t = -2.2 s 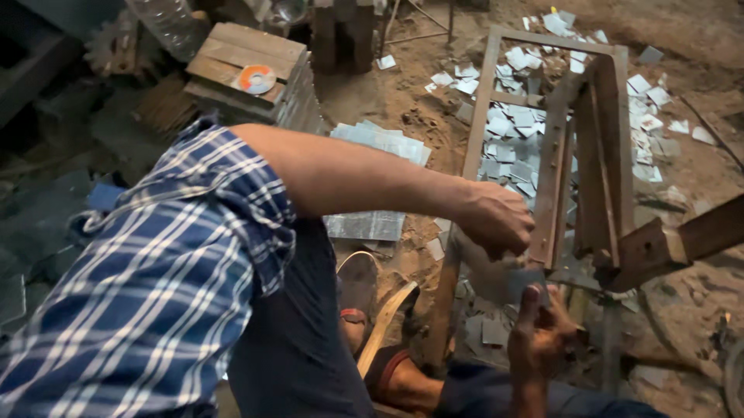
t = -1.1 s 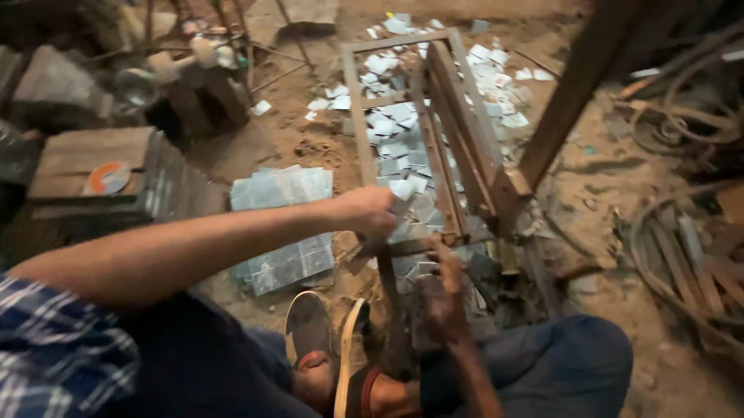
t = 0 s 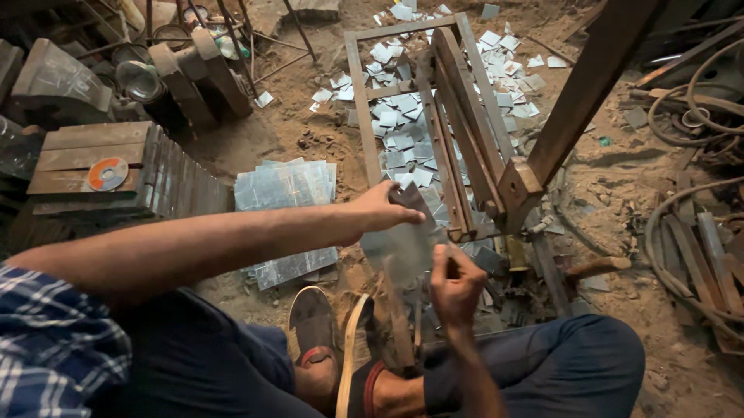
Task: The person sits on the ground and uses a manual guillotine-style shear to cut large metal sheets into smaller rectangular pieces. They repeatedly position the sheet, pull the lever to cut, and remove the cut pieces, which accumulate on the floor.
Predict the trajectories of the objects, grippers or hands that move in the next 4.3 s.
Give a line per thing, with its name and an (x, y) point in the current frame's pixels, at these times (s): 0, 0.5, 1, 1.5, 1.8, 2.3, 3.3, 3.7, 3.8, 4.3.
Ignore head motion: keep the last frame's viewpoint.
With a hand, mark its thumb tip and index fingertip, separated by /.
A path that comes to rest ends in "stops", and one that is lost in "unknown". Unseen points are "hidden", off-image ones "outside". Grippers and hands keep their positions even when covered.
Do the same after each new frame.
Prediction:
notched metal sheet: (403, 238) (441, 237) (437, 254) (429, 260) (431, 257) (431, 248) (422, 245) (433, 254) stops
left hand: (420, 217)/(405, 190) (430, 172)/(459, 183) (431, 244)/(470, 199) (414, 239)/(412, 231) (410, 240)/(403, 235) (404, 233)/(403, 230) (416, 226)/(418, 220) (425, 235)/(419, 224) (428, 233)/(422, 222) (421, 238)/(415, 232)
right hand: (439, 247)/(436, 257) (480, 259)/(476, 263) (468, 263)/(466, 261) (456, 265)/(455, 269) (459, 258)/(459, 264) (464, 239)/(464, 252) (460, 236)/(469, 256) (457, 243)/(471, 249) (456, 244)/(473, 249) (455, 253)/(471, 250)

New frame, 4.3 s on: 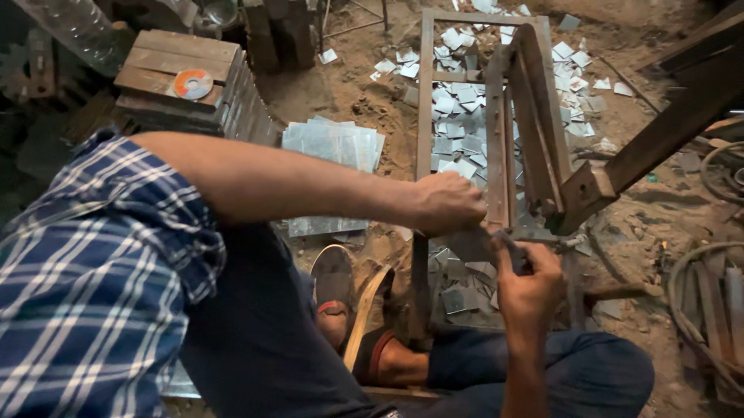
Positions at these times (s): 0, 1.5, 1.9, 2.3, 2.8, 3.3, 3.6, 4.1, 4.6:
notched metal sheet: (474, 244) (464, 273) (460, 261) (470, 236) (473, 246) (475, 187) (468, 153) (468, 140) (469, 141)
long steel shear lever: (672, 130) (672, 130) (672, 130) (672, 130) (672, 130) (672, 130) (730, 80) outside (702, 288)
left hand: (464, 223)/(459, 215) (436, 239)/(433, 197) (425, 209)/(422, 218) (429, 189)/(429, 200) (430, 200)/(431, 211) (428, 149)/(426, 157) (428, 124)/(430, 137) (424, 115)/(424, 126) (426, 120)/(423, 129)
right hand: (501, 242)/(516, 243) (538, 282)/(533, 299) (563, 267)/(545, 272) (679, 234)/(658, 203) (710, 231)/(685, 195) outside/(743, 89) outside outside (732, 357)/outside

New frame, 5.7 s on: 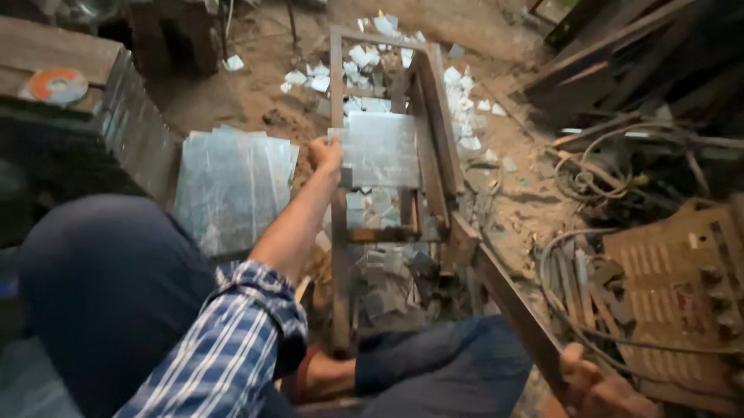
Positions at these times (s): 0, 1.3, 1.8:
notched metal sheet: (378, 150) (337, 230) (331, 251)
long steel shear lever: (541, 343) (552, 156) (552, 156)
left hand: (339, 130)/(335, 140) (302, 184)/(299, 195) (305, 192)/(297, 208)
right hand: (595, 352)/(598, 363) (430, 272)/(404, 267) (380, 285)/(377, 282)

